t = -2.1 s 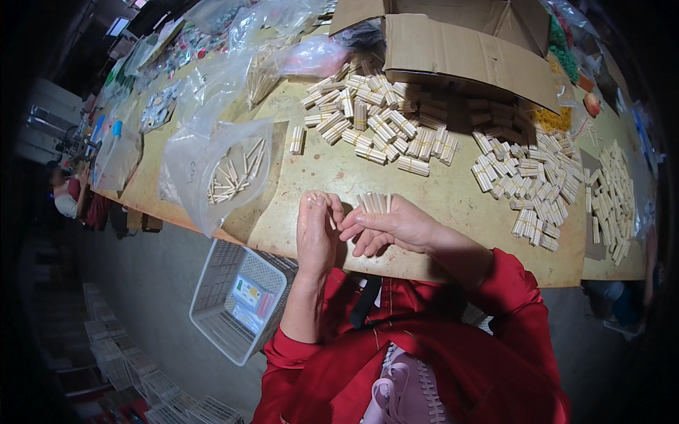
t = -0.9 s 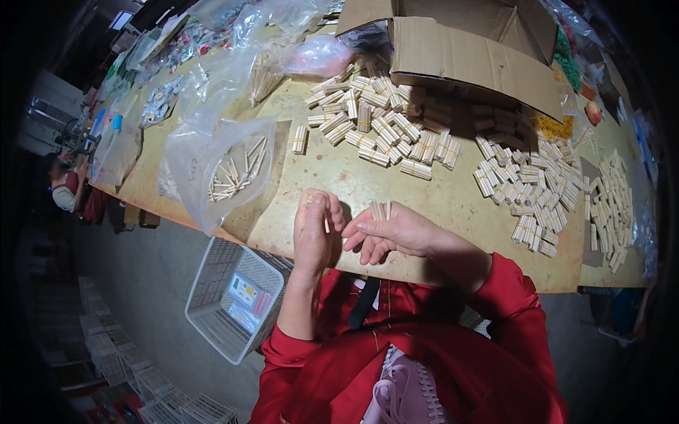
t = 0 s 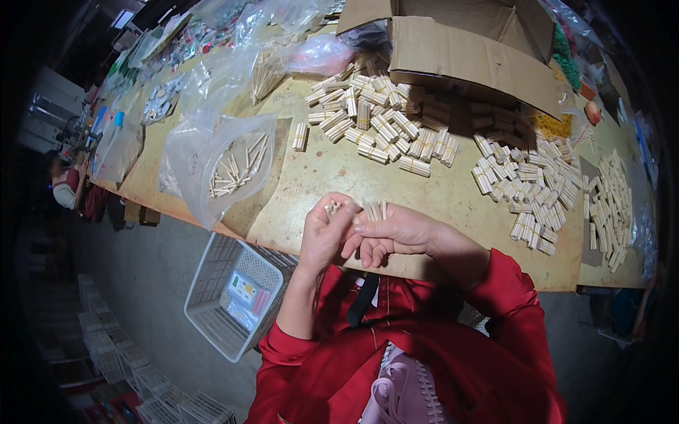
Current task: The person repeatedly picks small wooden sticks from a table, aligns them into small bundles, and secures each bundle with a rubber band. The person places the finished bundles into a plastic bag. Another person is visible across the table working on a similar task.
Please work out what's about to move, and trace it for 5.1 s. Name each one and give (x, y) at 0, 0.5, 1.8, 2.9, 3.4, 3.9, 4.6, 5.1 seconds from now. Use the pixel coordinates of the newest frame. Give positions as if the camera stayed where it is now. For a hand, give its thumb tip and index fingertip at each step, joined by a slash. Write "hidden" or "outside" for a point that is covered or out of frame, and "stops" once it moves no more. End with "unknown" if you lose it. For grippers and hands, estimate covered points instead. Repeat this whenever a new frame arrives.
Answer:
bundle of short wooden sticks: (359, 211) (356, 215) (267, 227) (390, 210) (413, 193) (414, 184) (403, 193) (409, 186)
left hand: (348, 202)/(350, 204) (362, 213)/(362, 209) (270, 214)/(278, 228) (404, 237)/(396, 177) (389, 224)/(380, 176) (374, 206)/(372, 200) (374, 195)/(369, 194) (371, 210)/(378, 209)
right hand: (358, 226)/(346, 237) (358, 233)/(347, 244) (255, 181)/(264, 180) (378, 219)/(371, 225) (392, 196)/(402, 217) (390, 183)/(394, 195) (382, 197)/(377, 195) (391, 197)/(398, 200)

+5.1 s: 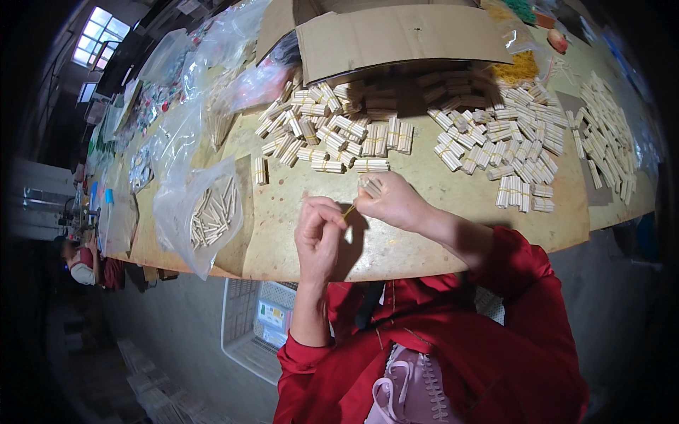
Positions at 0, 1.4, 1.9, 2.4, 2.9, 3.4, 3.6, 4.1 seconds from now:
bundle of short wooden sticks: (371, 188) (356, 236) (366, 211) (353, 210) (354, 213) (301, 220) (317, 228) hidden
yellow rubber band: (349, 211) (356, 236) (367, 211) (352, 208) (353, 210) (299, 219) (316, 227) hidden
left hand: (338, 224)/(342, 222) (350, 214)/(354, 205) (377, 233)/(352, 189) (372, 225)/(342, 192) (379, 226)/(346, 195) (325, 226)/(289, 203) (331, 236)/(303, 211) (307, 185)/(291, 166)
right hand: (356, 204)/(365, 205) (351, 237)/(338, 200) (350, 227)/(338, 220) (351, 213)/(339, 222) (351, 214)/(345, 229) (366, 171)/(359, 175) (359, 191)/(357, 197) (342, 195)/(345, 195)

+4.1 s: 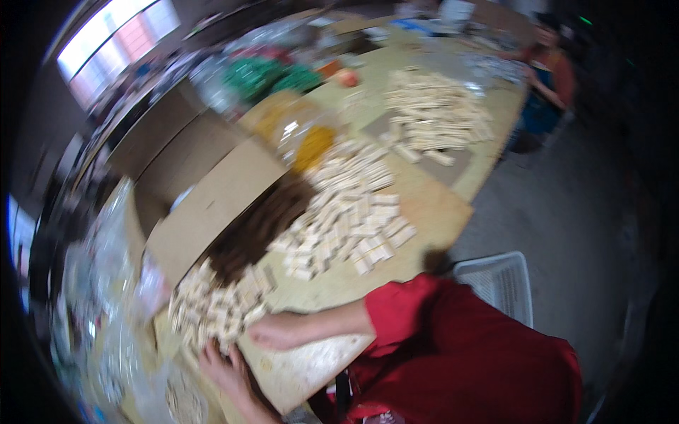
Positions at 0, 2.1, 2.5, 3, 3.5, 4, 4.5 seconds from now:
left hand: (233, 348)/(213, 340) (221, 346)/(198, 338) (232, 376)/(224, 370) (278, 360)/(263, 355) (277, 364)/(274, 366) (262, 367)/(265, 367) (233, 396)/(234, 393)
right hand: (258, 342)/(262, 340) (269, 334)/(271, 334) stops

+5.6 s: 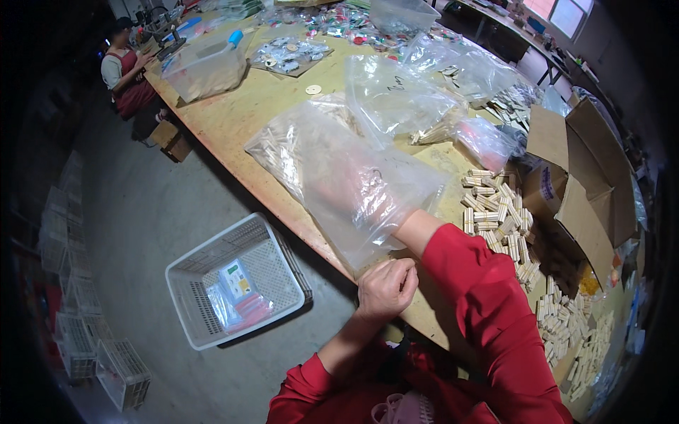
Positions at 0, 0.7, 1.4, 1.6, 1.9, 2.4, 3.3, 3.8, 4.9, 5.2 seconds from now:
bundle of short wooden sticks: hidden hidden hidden hidden hidden (414, 197) (454, 329) (472, 320) (475, 303) (472, 301)
left hand: (411, 269)/(410, 268) (410, 265)/(410, 263) (409, 264)/(410, 263) (411, 263)/(411, 263) (409, 263)/(410, 263) (397, 262)/(399, 258) (475, 319)/(479, 289) (465, 341)/(491, 293) (467, 304)/(469, 296) (463, 299)/(464, 295)
right hand: (326, 188)/(331, 167) (345, 179)/(344, 167) (347, 161)/(343, 165) (355, 167)/(351, 166) (355, 179)/(358, 182) (404, 204)/(405, 214) (439, 318)/(437, 321) (461, 313)/(460, 315) (471, 310)/(453, 309) (466, 307)/(449, 313)

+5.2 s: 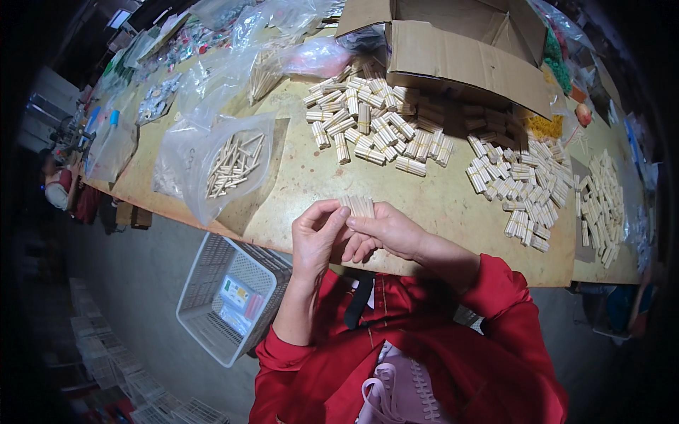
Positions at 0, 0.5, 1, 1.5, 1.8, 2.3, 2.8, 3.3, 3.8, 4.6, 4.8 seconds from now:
bundle of short wooden sticks: (358, 207) (360, 204) (357, 210) (360, 207) (359, 210) (351, 215) (347, 217) (345, 216) (347, 222) (323, 191) (317, 183)
left hand: (345, 210)/(345, 205) (329, 207)/(335, 199) (346, 208)/(344, 211) (340, 204)/(345, 201) (334, 204)/(337, 201) (354, 216)/(354, 216) (359, 214)/(359, 211) (357, 214)/(359, 210) (366, 218)/(370, 217) (311, 185)/(327, 188) (338, 182)/(334, 173)
right hand: (348, 217)/(339, 230) (353, 216)/(341, 230) (351, 219)/(343, 232) (355, 220)/(342, 232) (352, 219)/(341, 232) (352, 228)/(347, 242) (352, 230)/(342, 245) (350, 230)/(343, 243) (352, 245)/(357, 253) (338, 169)/(334, 175) (313, 192)/(311, 196)

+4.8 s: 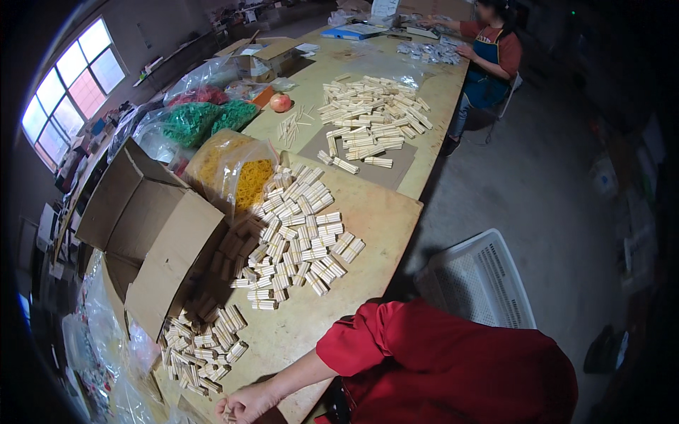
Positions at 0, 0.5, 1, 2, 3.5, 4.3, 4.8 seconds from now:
bundle of short wooden sticks: (228, 414) (233, 404) (245, 403) hidden (276, 409) (237, 381) (245, 397)
yellow rubber band: hidden hidden hidden hidden hidden (274, 399) (244, 411)
left hand: (232, 402)/(229, 396) (236, 394)/(221, 388) (253, 400)/(222, 394) (273, 413)/(233, 397) (279, 407)/(248, 397) (271, 402)/(267, 404) (243, 413)/(237, 417)
right hand: (231, 423)/(237, 422) (233, 417)/(237, 419) (223, 395)/(238, 405) (253, 419)/(253, 423) (270, 413)/(263, 418) (239, 397)/(238, 394) (249, 415)/(246, 407)

